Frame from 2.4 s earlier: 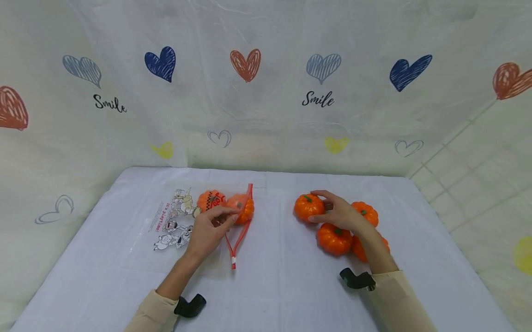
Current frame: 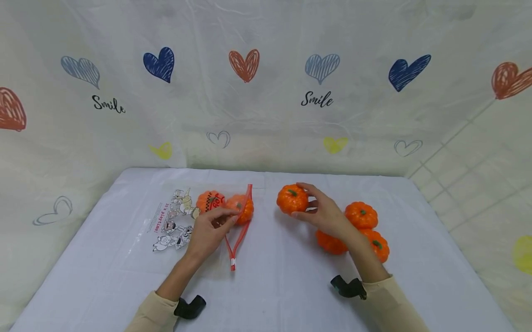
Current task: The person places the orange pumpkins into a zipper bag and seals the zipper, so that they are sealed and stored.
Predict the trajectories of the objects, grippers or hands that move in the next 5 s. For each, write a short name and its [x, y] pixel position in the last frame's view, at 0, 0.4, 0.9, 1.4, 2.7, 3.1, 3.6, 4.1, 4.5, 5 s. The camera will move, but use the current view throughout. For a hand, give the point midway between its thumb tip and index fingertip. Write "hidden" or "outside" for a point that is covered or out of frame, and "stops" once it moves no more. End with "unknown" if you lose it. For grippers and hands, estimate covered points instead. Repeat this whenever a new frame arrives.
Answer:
small orange pumpkin: [292, 199] [287, 202] [282, 208] [279, 212] [267, 215] [265, 214] [261, 214] [256, 215] stops
small orange pumpkin: [239, 209] [239, 209] [239, 209] [239, 209] [239, 209] [239, 209] [234, 207] [232, 207] stops
right hand: [301, 200] [296, 203] [291, 209] [288, 212] [276, 216] [276, 215] [273, 216] [269, 215] [267, 216] [264, 216]

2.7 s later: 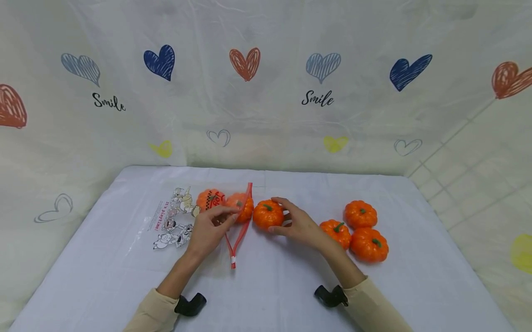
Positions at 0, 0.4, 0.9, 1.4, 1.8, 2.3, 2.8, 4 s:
small orange pumpkin: [268, 214] [266, 212] [261, 213] [256, 213] [255, 214] [252, 213] [251, 213] [247, 213]
small orange pumpkin: [239, 207] [239, 207] [235, 206] [232, 205] [231, 204] [228, 204] [226, 203] [219, 203]
small orange pumpkin: [210, 201] [210, 201] [207, 200] [204, 200] [202, 199] [201, 199] [198, 198] [193, 200]
right hand: [276, 215] [276, 213] [273, 215] [269, 214] [267, 215] [264, 214] [263, 214] [259, 214]

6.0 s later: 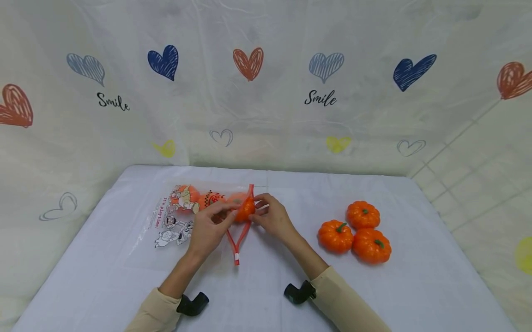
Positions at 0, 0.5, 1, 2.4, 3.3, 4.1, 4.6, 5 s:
small orange pumpkin: [336, 236] [336, 236] [336, 236] [336, 236] [336, 236] [322, 240] [318, 238] [314, 238]
right hand: [258, 209] [262, 209] [279, 202] [323, 206] [352, 222] [338, 236] [327, 237] [323, 237]

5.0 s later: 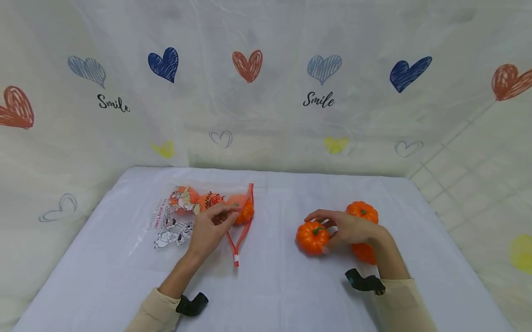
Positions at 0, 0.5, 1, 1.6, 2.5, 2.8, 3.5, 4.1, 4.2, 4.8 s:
small orange pumpkin: [313, 238] [308, 229] [302, 227] [295, 219] [272, 215] [267, 219] [256, 225] [252, 231] [251, 232] [247, 234]
right hand: [322, 237] [316, 227] [312, 224] [305, 217] [285, 216] [279, 218] [269, 224] [265, 230] [264, 231] [260, 232]

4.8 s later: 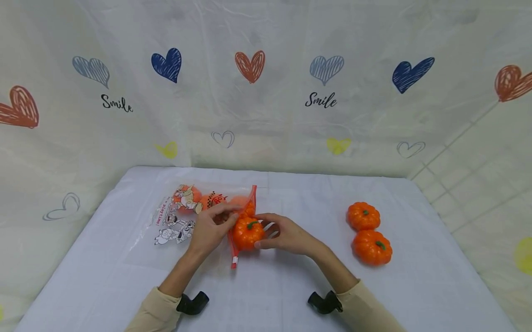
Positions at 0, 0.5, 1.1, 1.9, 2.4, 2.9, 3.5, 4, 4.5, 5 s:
right hand: [261, 232] [257, 231] [255, 228] [252, 234] [252, 233] [261, 229] [277, 221] [294, 214] [308, 211] [323, 206]

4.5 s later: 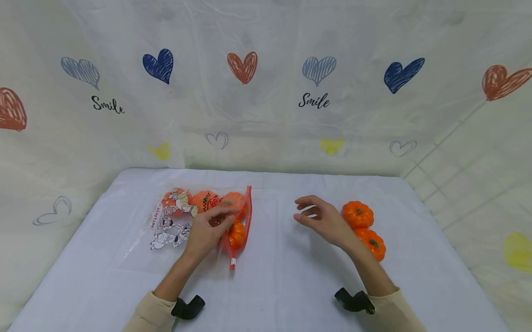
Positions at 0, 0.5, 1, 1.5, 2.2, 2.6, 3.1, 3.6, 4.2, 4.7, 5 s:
small orange pumpkin: [369, 244] [369, 244] [369, 244] [369, 244] [369, 244] [369, 244] [365, 246] [360, 245] [351, 245] [342, 239] [330, 236]
right hand: [302, 211] [317, 206] [331, 209] [351, 216] [375, 221] [384, 227] [384, 238] [373, 241] [363, 242] [354, 234] [342, 232]

